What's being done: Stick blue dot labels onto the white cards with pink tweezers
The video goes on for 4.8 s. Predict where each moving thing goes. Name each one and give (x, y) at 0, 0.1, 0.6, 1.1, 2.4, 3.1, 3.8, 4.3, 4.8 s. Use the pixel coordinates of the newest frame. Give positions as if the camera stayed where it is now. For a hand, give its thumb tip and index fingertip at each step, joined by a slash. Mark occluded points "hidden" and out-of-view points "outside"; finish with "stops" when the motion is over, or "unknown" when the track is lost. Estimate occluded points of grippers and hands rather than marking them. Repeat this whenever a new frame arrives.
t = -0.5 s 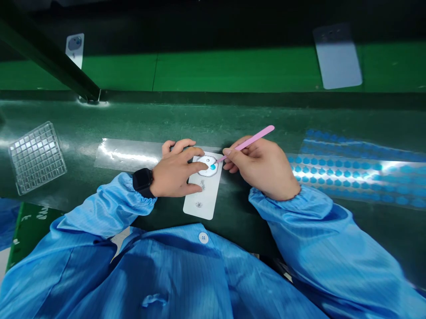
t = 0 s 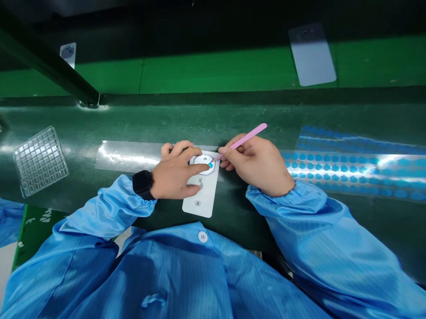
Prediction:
pink tweezers: (240, 143) (240, 142) (246, 136) (244, 135) (242, 135) (245, 135) (248, 138) (248, 138) (241, 135)
white card with round patch: (202, 184) (202, 184) (205, 187) (210, 191) (214, 195) (200, 184) (75, 62) stops
white card with round patch: (311, 55) (311, 55) (311, 55) (311, 55) (311, 55) (311, 55) hidden hidden (169, 178)
left hand: (197, 185)/(206, 169) (197, 185)/(207, 169) (197, 187)/(208, 167) (197, 187)/(207, 165) (196, 181)/(205, 164) (202, 181)/(201, 154) unknown
right hand: (218, 150)/(222, 154) (217, 150)/(222, 154) (220, 140)/(227, 145) (217, 140)/(225, 146) (219, 141)/(223, 146) (220, 142)/(228, 145) (221, 153)/(226, 147) (219, 149)/(226, 147) (217, 142)/(227, 149)

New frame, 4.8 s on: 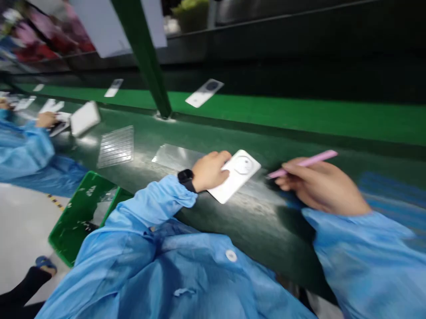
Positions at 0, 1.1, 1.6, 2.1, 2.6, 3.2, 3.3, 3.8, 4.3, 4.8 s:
pink tweezers: (303, 164) (337, 183) (333, 182) (311, 176) (301, 178) stops
white card with round patch: (234, 176) (247, 202) stops
blue dot label: hidden hidden (289, 197) (266, 189) (260, 188) stops
left hand: (227, 173)/(230, 165) (243, 195)/(251, 185) (241, 194)/(249, 186) (245, 195)/(251, 186) stops
right hand: (275, 165)/(285, 174) (296, 182)/(311, 188) (297, 179)/(310, 188) (284, 172)/(290, 182) (272, 173)/(279, 184) (273, 172)/(280, 183) (273, 172)/(281, 183) (271, 173)/(280, 183) stops

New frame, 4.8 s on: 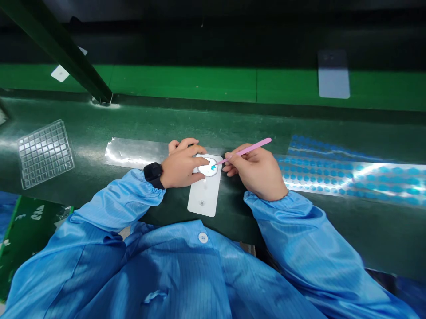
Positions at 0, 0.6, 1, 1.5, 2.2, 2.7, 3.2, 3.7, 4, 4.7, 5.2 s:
white card with round patch: (205, 185) (223, 185) (225, 185) (222, 183) (217, 183) (217, 184) (216, 183) (221, 184) (228, 185) (263, 184) (268, 187)

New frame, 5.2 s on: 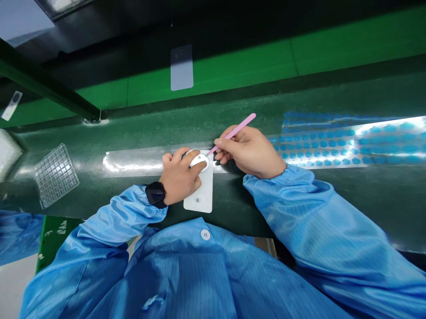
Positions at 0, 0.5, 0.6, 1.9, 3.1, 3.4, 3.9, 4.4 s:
pink tweezers: (231, 135) (231, 135) (231, 135) (230, 133) (235, 132) (235, 131) (237, 134) (266, 128)
white card with round patch: (198, 182) (196, 182) (197, 182) (205, 189) outside stops
white card with round patch: (182, 67) (182, 67) (182, 67) (182, 67) (176, 95) (175, 101) (183, 106) (192, 184)
left hand: (195, 173)/(205, 165) (194, 173)/(205, 167) (194, 173)/(205, 167) (194, 172)/(201, 165) (135, 58)/(131, 54) (160, 90)/(166, 83) (167, 102)/(175, 96) (188, 169)/(186, 162)
right hand: (208, 142)/(217, 144) (207, 142)/(217, 144) (207, 142)/(217, 144) (207, 140)/(217, 144) (217, 134)/(222, 139) (213, 137)/(221, 139) (222, 134)/(226, 138) (235, 137)/(247, 140)

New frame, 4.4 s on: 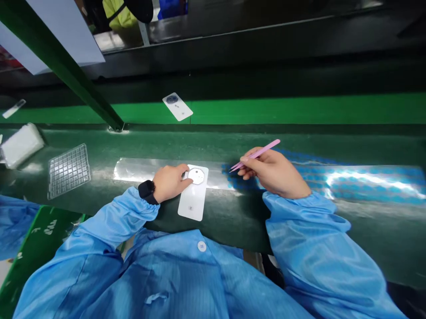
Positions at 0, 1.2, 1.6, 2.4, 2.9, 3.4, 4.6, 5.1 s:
pink tweezers: (255, 155) (246, 154) (233, 160) (228, 165) stops
blue dot label: hidden (225, 172) (207, 178) (205, 180) (205, 179) (205, 179) hidden (205, 180)
left hand: (190, 181)/(190, 175) (201, 195)/(202, 176) (202, 193)/(202, 176) (202, 193)/(202, 175) (202, 193)/(201, 175) (201, 192)/(200, 175) (200, 190)/(204, 183) (197, 187)/(204, 184)
right hand: (232, 158)/(241, 163) (226, 156)/(235, 162) (215, 161)/(224, 168) (209, 164)/(217, 172) (209, 165)/(217, 172) (209, 166)/(217, 172) (212, 164)/(218, 168) (213, 164)/(217, 169)

